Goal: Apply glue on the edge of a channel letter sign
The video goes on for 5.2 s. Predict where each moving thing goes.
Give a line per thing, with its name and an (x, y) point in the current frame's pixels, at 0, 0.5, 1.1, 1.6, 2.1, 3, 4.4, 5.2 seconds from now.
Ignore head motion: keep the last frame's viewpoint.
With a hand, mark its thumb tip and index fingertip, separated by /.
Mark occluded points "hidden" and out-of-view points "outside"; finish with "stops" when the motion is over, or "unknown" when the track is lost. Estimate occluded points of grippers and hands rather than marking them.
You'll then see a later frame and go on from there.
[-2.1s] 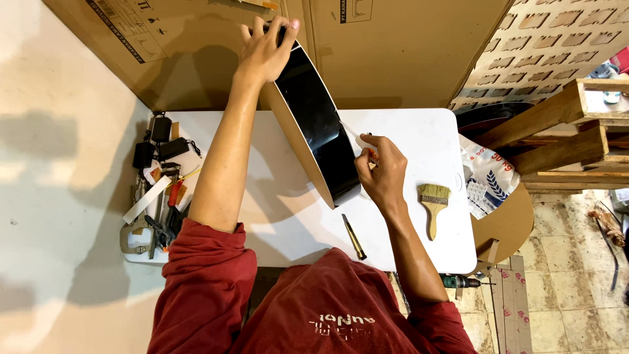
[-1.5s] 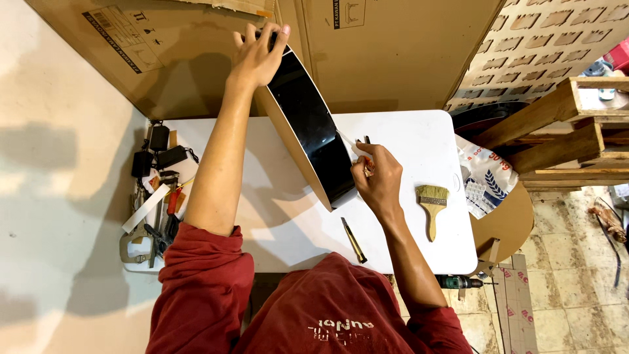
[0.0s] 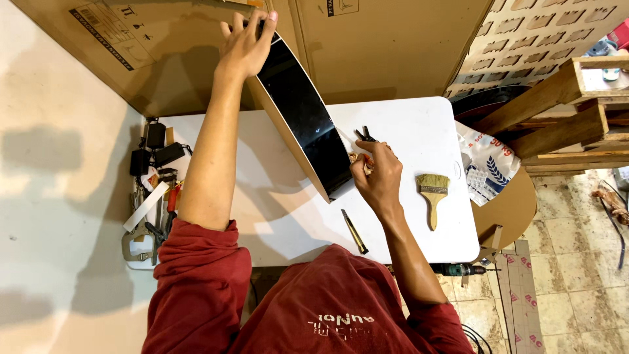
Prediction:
small white glue bottle: (362, 160) (363, 167) (364, 172) (365, 174) (366, 173) (356, 131) (348, 91) (352, 126)
left hand: (272, 14)/(269, 23) (271, 13)/(269, 21) (271, 12)/(269, 18) (269, 12)/(268, 17) (268, 9)/(266, 15) (285, 143)/(267, 116) (287, 78)/(286, 55) (284, 89)/(288, 65)
right hand: (364, 158)/(359, 146) (364, 159)/(359, 150) (365, 163)/(360, 155) (367, 168)/(362, 159) (366, 173)/(362, 163) (360, 140)/(358, 119) (346, 97)/(349, 78) (340, 127)/(346, 111)

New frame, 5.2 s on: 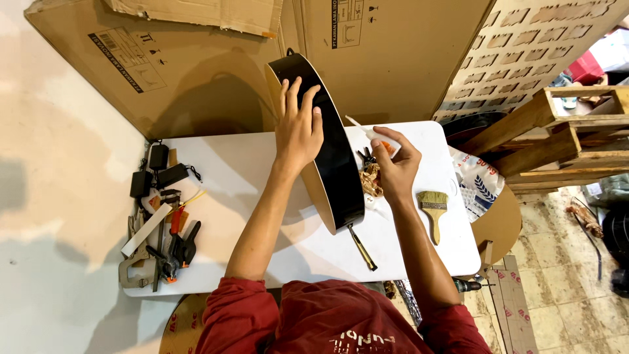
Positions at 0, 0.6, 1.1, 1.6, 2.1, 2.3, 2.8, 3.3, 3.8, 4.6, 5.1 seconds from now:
small white glue bottle: (381, 143) (403, 164) (403, 174) (390, 155) (385, 149) (385, 150) (385, 151) (386, 157) (391, 166) (402, 190) (397, 191)
left hand: (315, 110)/(319, 89) (338, 148)/(338, 120) (345, 155)/(343, 127) (331, 140)/(332, 113) (327, 136)/(330, 109) (328, 135)/(330, 107) (328, 135)/(330, 107) (328, 135)/(330, 108) (327, 134)/(330, 107) (322, 128)/(328, 103) (320, 127)/(326, 102)
right hand: (370, 144)/(375, 129) (400, 169)/(410, 154) (402, 171)/(404, 157) (387, 153)/(384, 144) (384, 148)/(379, 140) (382, 148)/(378, 141) (383, 150)/(378, 143) (382, 156)/(377, 149) (388, 163)/(383, 157) (399, 185)/(395, 180) (395, 186)/(392, 181)

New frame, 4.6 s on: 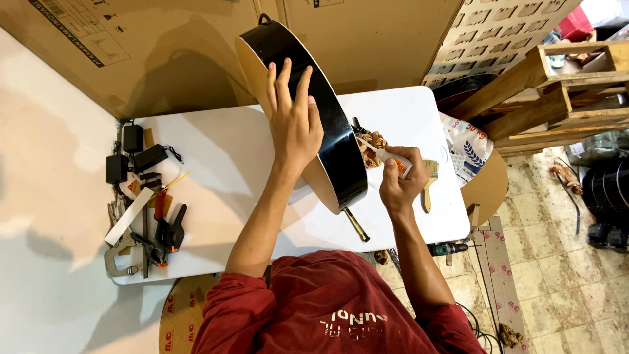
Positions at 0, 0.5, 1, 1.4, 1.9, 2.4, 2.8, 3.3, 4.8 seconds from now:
left hand: (305, 98)/(311, 68) (303, 97)/(309, 68) (304, 99)/(309, 68) (304, 99)/(309, 68) (302, 95)/(307, 65) (297, 86)/(301, 58) (294, 81)/(300, 53) (290, 148)/(258, 103) (312, 118)/(303, 92)
right hand: (391, 157)/(387, 152) (386, 159)/(383, 153) (384, 157)/(380, 152) (384, 158)/(381, 152) (384, 160)/(381, 154) (383, 164)/(380, 157) (404, 165)/(404, 158) (383, 166)/(386, 154) (397, 150)/(397, 143)

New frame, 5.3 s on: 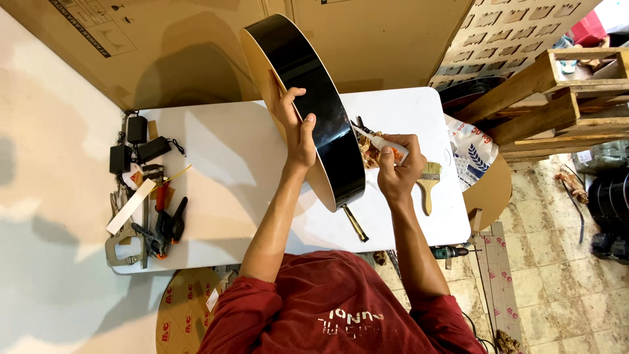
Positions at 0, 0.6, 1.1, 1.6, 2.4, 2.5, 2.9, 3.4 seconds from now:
small white glue bottle: (391, 149) (386, 153) (387, 164) (403, 162) (391, 128) (398, 132) (396, 142) (381, 137)
left hand: (313, 114)/(304, 88) (310, 113)/(303, 88) (304, 112)/(302, 89) (302, 108)/(287, 80) (309, 110)/(278, 76) (308, 106)/(277, 75) (300, 101)/(271, 71) (300, 103)/(272, 73)
right hand: (386, 147)/(384, 142) (385, 150)/(382, 144) (385, 160)/(384, 156) (400, 164)/(403, 153) (393, 132)/(395, 120) (399, 131)/(399, 121) (393, 141)/(393, 132) (380, 137)/(379, 127)

